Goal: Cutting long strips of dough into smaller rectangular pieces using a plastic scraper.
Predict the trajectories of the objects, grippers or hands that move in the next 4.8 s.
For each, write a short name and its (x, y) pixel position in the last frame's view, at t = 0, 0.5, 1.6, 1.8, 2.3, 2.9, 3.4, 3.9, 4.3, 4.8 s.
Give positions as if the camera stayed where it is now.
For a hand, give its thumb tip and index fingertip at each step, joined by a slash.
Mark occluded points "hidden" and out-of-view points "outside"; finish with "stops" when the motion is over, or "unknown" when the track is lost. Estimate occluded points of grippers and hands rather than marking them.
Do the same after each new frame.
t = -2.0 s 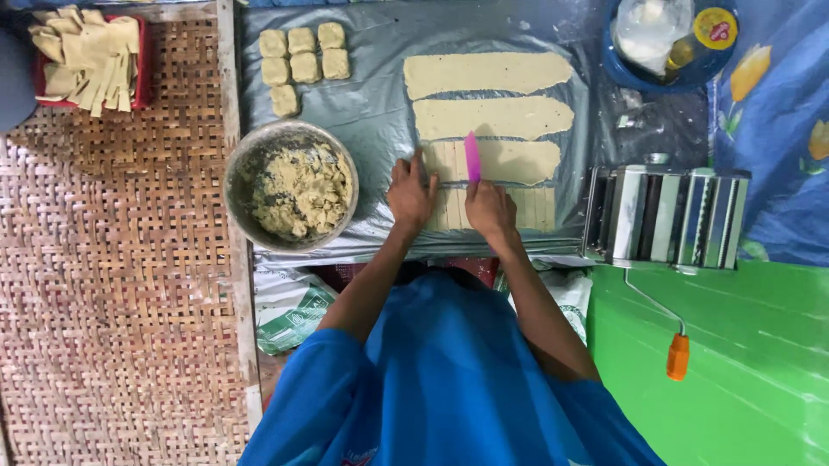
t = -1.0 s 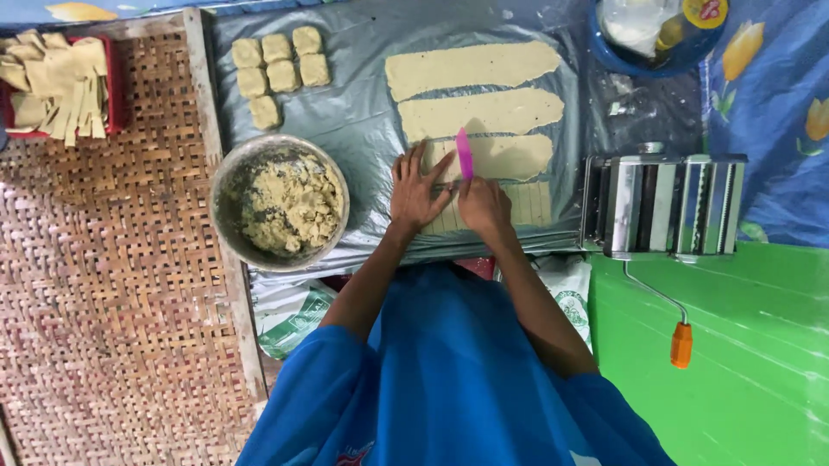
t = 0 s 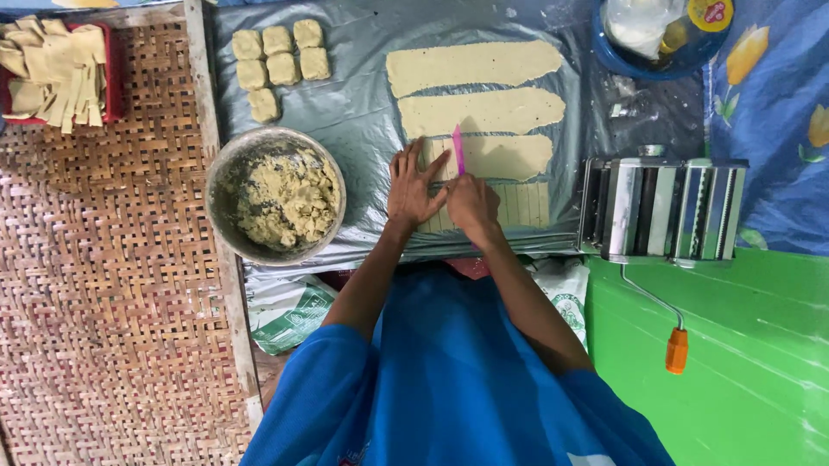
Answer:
pink plastic scraper: (460, 158) (465, 186) (473, 163) (474, 163) (474, 160) (473, 159) (471, 164) (478, 195) (479, 198) (468, 160)
left hand: (452, 187)/(450, 153) (454, 185)/(451, 154) (461, 199)/(461, 162) (462, 201)/(462, 165) (461, 201)/(459, 165) (461, 200)/(458, 165) (459, 202)/(458, 163) (462, 200)/(456, 164) stops
right hand: (444, 183)/(453, 195) (462, 210)/(460, 226) (472, 180)/(474, 196) (476, 180)/(477, 197) (477, 178)/(478, 190) (473, 179)/(477, 190) (460, 184)/(467, 198) (474, 220)/(478, 238) (478, 220)/(478, 237) (461, 186)/(464, 197)

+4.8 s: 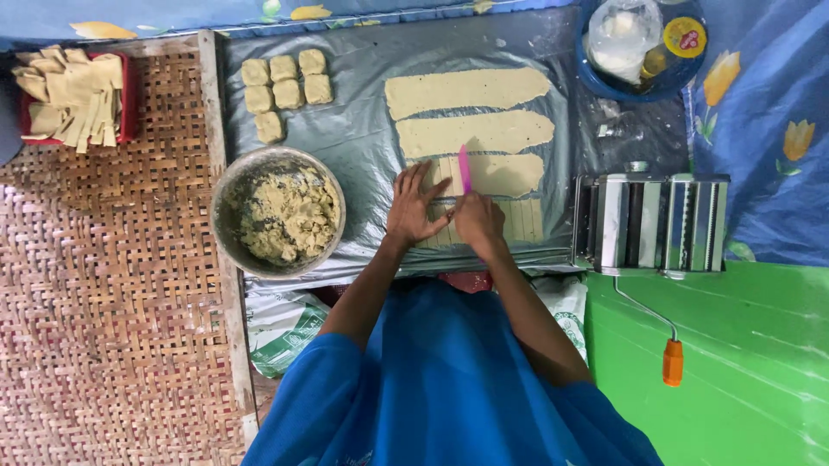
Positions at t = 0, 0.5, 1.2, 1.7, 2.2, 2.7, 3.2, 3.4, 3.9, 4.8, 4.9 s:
pink plastic scraper: (465, 176) (479, 172) (478, 172) (479, 179) (486, 214) (478, 181) (486, 168) (486, 170) (486, 170) (490, 209) (493, 214)
left hand: (455, 215)/(450, 184) (460, 206)/(459, 178) (469, 188)/(466, 160) (468, 189)/(467, 161) (466, 189)/(465, 165) (465, 194)/(463, 172) (471, 197)/(472, 172) (473, 192)/(473, 164) stops
right hand: (458, 201)/(462, 212) (479, 189)/(483, 204) (478, 188)/(482, 203) (480, 191)/(484, 211) (487, 230)/(491, 249) (477, 198)/(480, 216) (484, 182)/(486, 202) (488, 185)/(491, 202) (485, 188)/(488, 205) (491, 230)/(492, 252) (493, 230)/(493, 253)

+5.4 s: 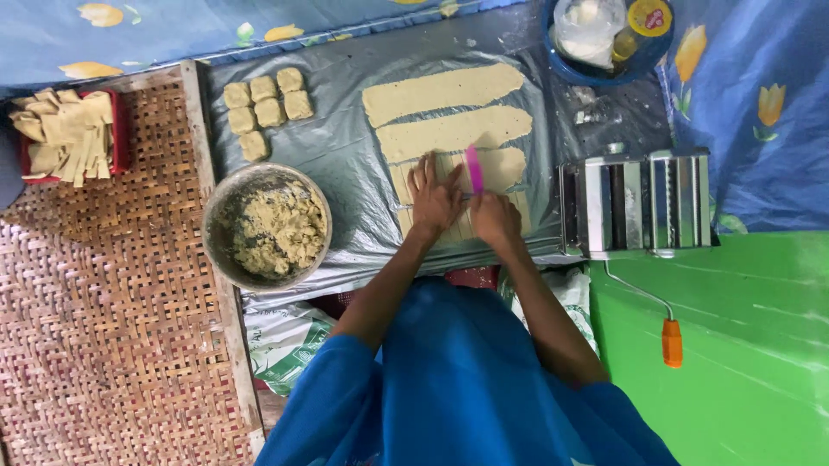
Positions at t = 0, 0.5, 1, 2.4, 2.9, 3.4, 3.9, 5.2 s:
right hand: (471, 199)/(478, 217) (476, 193)/(481, 209) (479, 187)/(473, 210) (473, 198)/(478, 216) (483, 185)/(488, 202) (483, 189)/(490, 203) (488, 195)/(495, 211) (485, 198)/(492, 215)

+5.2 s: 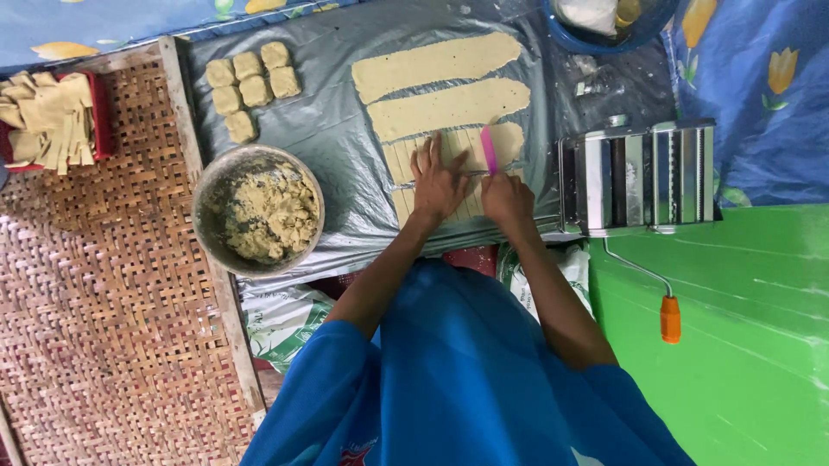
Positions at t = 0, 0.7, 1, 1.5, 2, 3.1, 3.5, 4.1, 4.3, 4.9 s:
pink plastic scraper: (490, 157) (503, 151) (503, 152) (500, 147) (501, 148) (499, 162) (510, 186) (502, 154) (502, 149) (522, 175)
left hand: (465, 178)/(467, 155) (480, 184)/(483, 155) (490, 186)/(492, 153) (491, 191)/(490, 156) (490, 185)/(488, 151) (491, 184)/(487, 150) stops
right hand: (485, 176)/(492, 194) (502, 169)/(510, 185) (501, 171)/(509, 188) (497, 166)/(504, 182) (499, 165)/(505, 180) (498, 180)/(501, 200) (510, 198)/(516, 220) (495, 171)/(503, 191) (502, 163)/(509, 184) (522, 188)/(526, 217)

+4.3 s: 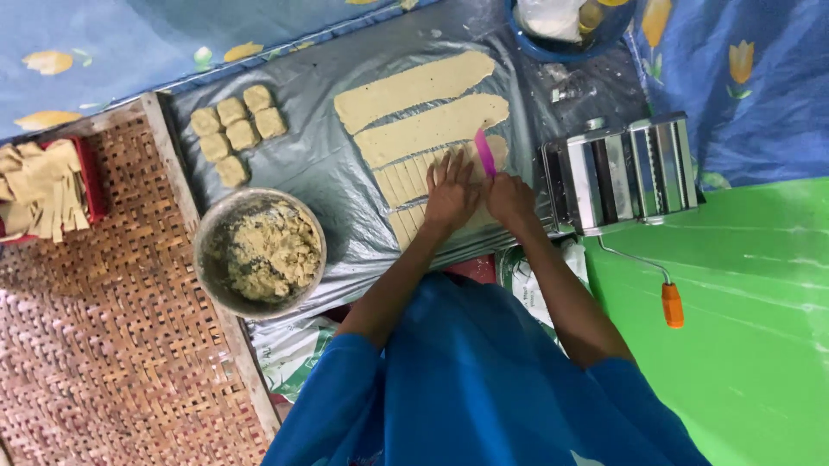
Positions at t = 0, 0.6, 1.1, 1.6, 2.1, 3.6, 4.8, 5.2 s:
pink plastic scraper: (486, 159) (508, 182) (504, 170) (500, 166) (496, 164) (509, 162) stops
left hand: (478, 192)/(473, 163) (478, 188)/(474, 162) (481, 191)/(480, 161) (485, 193)/(485, 162) (488, 190)/(485, 157) (496, 195)/(493, 165) (495, 194)/(495, 167) (495, 194)/(492, 173)
right hand: (487, 173)/(497, 191) (510, 195)/(517, 222) (505, 190)/(514, 205) (501, 185)/(511, 198) (495, 188)/(502, 197) (508, 180)/(515, 198) (512, 180)/(522, 198) (512, 186)/(520, 205)

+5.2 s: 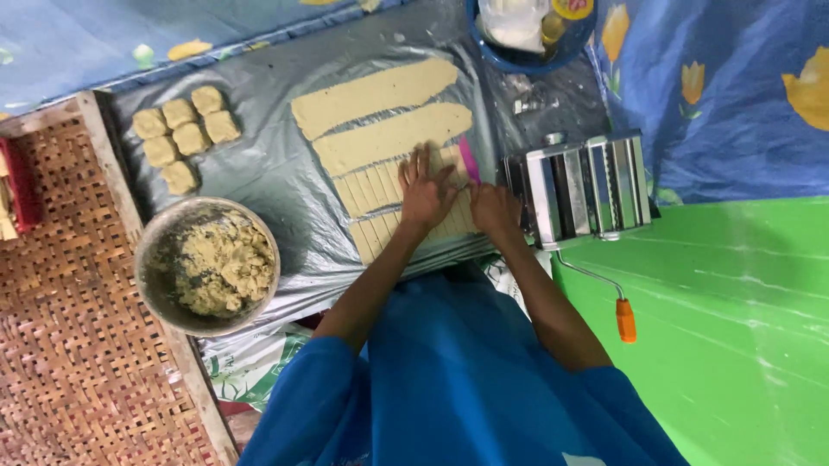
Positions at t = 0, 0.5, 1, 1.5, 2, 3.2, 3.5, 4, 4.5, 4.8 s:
pink plastic scraper: (470, 164) (472, 158) (492, 158) (519, 227) (494, 221) (353, 191) (331, 177) (331, 172) stops
small dough scrap: hidden hidden (471, 156) (478, 147) (453, 169) (181, 272) hidden hidden hidden hidden
left hand: (455, 190)/(452, 170) (447, 189)/(445, 171) (449, 179)/(451, 162) (478, 163)/(483, 158) (467, 168)/(462, 159) (188, 266)/(177, 257) (282, 215)/(280, 206) (322, 184)/(313, 164) stops
right hand: (472, 183)/(480, 202) (471, 176)/(481, 196) (487, 177)/(489, 200) (509, 242)/(512, 267) (491, 238)/(491, 263) (360, 208)/(370, 216) (337, 193)/(349, 202) (340, 191)/(351, 196) stops

